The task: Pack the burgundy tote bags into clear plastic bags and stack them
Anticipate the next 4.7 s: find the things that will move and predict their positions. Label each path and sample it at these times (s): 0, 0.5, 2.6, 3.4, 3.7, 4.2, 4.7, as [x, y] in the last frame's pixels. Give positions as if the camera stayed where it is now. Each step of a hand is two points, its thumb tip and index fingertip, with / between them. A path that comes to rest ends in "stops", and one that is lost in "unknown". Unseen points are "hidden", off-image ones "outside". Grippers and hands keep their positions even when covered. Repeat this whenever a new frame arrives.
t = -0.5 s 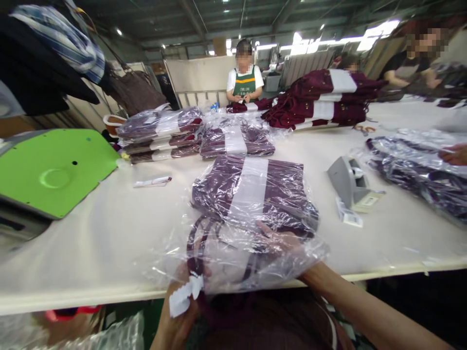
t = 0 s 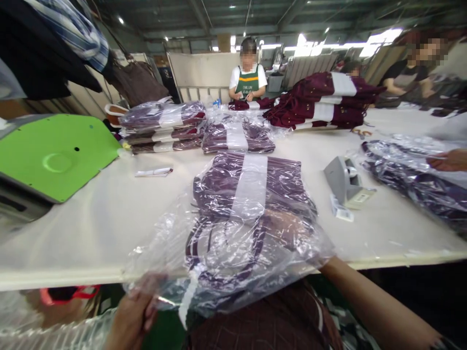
burgundy tote bag with white paper band: [250, 194] [236, 213] [244, 202] stops
clear plastic bag: [241, 224] [231, 223] [241, 219] [243, 215] [240, 215] [237, 217] [237, 222]
white paper hang tag: hidden hidden hidden hidden hidden [292, 284] [255, 245]
left hand: [162, 269]/[166, 275] [141, 270]/[140, 265] [261, 238]/[257, 243] [255, 252]/[256, 249] [250, 240]/[249, 243] [255, 250]/[254, 250] [248, 236]/[243, 235]
right hand: [269, 223]/[262, 216] [242, 214]/[242, 211] [272, 247]/[271, 246] [259, 250]/[250, 240] [256, 243]/[251, 245] [255, 240]/[256, 246] [261, 258]/[252, 242]

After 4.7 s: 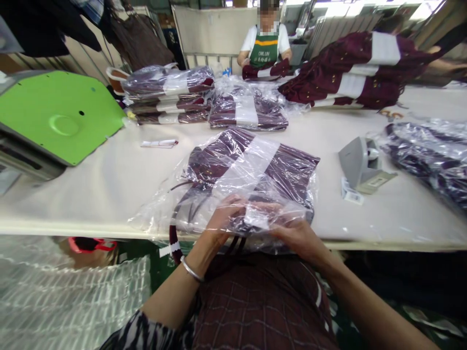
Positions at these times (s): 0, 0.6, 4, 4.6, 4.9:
burgundy tote bag with white paper band: [250, 177] [249, 176] [242, 166] stops
white paper hang tag: [257, 216] [269, 217] hidden [250, 220] [254, 222]
left hand: [251, 207]/[245, 206] [258, 219]/[263, 215] unknown
right hand: [262, 226]/[254, 213] [261, 208]/[259, 212] [203, 321]/[203, 251] [287, 256]/[278, 256] [290, 258]/[283, 259]

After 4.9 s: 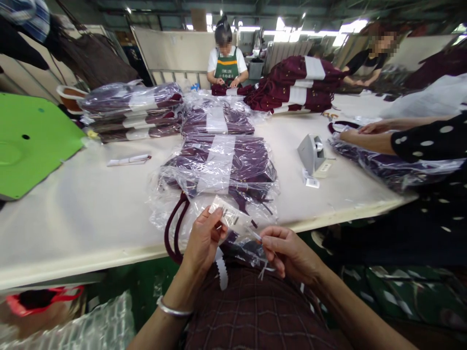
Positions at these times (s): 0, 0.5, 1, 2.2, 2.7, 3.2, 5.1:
white paper hang tag: [230, 217] [221, 220] [273, 279] [284, 220] [272, 218] hidden [249, 219]
left hand: [225, 209]/[219, 212] [213, 211]/[209, 215] [194, 238]/[194, 232] [243, 189]/[246, 187] [239, 184]/[240, 183] stops
right hand: [261, 239]/[259, 244] [281, 274]/[286, 273] [307, 241]/[290, 228] [253, 192]/[249, 191] [242, 184]/[242, 189] [239, 182]/[249, 180] [239, 186]/[246, 181]

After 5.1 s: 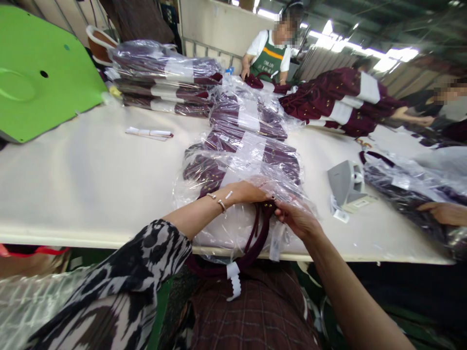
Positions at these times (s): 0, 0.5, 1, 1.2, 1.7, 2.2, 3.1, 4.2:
burgundy tote bag with white paper band: [245, 169] [247, 167] [245, 168] [245, 168] [245, 172] [248, 166] [259, 163] [258, 162]
white paper hang tag: [277, 240] [273, 240] [275, 238] [279, 238] [291, 231] [295, 212] [264, 202] [269, 198]
left hand: [269, 192]/[271, 195] [264, 190]/[266, 193] [268, 195]/[270, 194] [265, 192]/[267, 189] [270, 185]/[268, 189] [271, 182]/[264, 185] [273, 174]/[270, 172] [276, 181]/[276, 177]
right hand: [274, 201]/[279, 195] [271, 197]/[277, 191] [272, 200]/[276, 189] [274, 200]/[277, 191] [275, 203]/[275, 196] [287, 203]/[285, 196] [270, 200]/[272, 194] [282, 176]/[282, 167]

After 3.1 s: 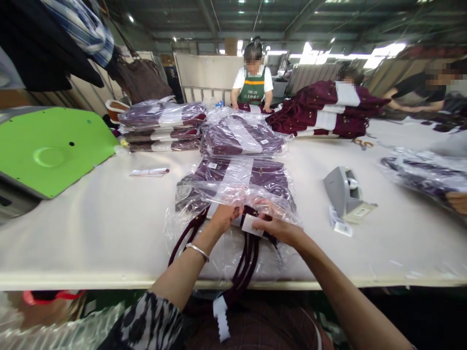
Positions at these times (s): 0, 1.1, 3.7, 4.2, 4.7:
burgundy tote bag with white paper band: [236, 188] [235, 187] [238, 201] [234, 206] [233, 203]
clear plastic bag: [233, 207] [230, 208] [237, 223] [234, 220] [232, 228]
white paper hang tag: [252, 225] [257, 220] [251, 193] stops
left hand: [248, 198]/[250, 195] [255, 203]/[258, 198] [179, 209]/[178, 209] [212, 180]/[209, 166] [199, 181]/[197, 170]
right hand: [252, 223]/[255, 217] [260, 198]/[261, 188] unknown

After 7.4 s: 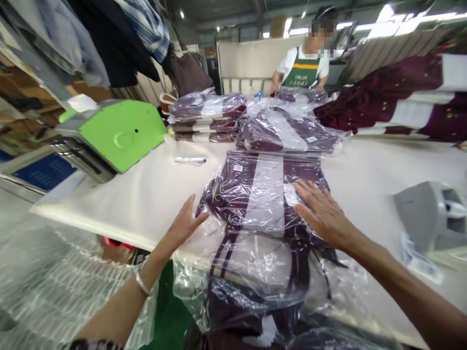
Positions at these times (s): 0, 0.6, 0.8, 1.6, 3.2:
burgundy tote bag with white paper band: [266, 196] [268, 197] [268, 197] [270, 195] [220, 174]
clear plastic bag: [264, 229] [264, 225] [265, 226] [269, 216] [216, 201]
left hand: [208, 214]/[197, 196] [229, 196]/[226, 201] [222, 199]/[215, 192] [217, 191]/[218, 190] [287, 205]/[280, 199]
right hand: [295, 207]/[291, 188] [257, 208]/[260, 194] unknown

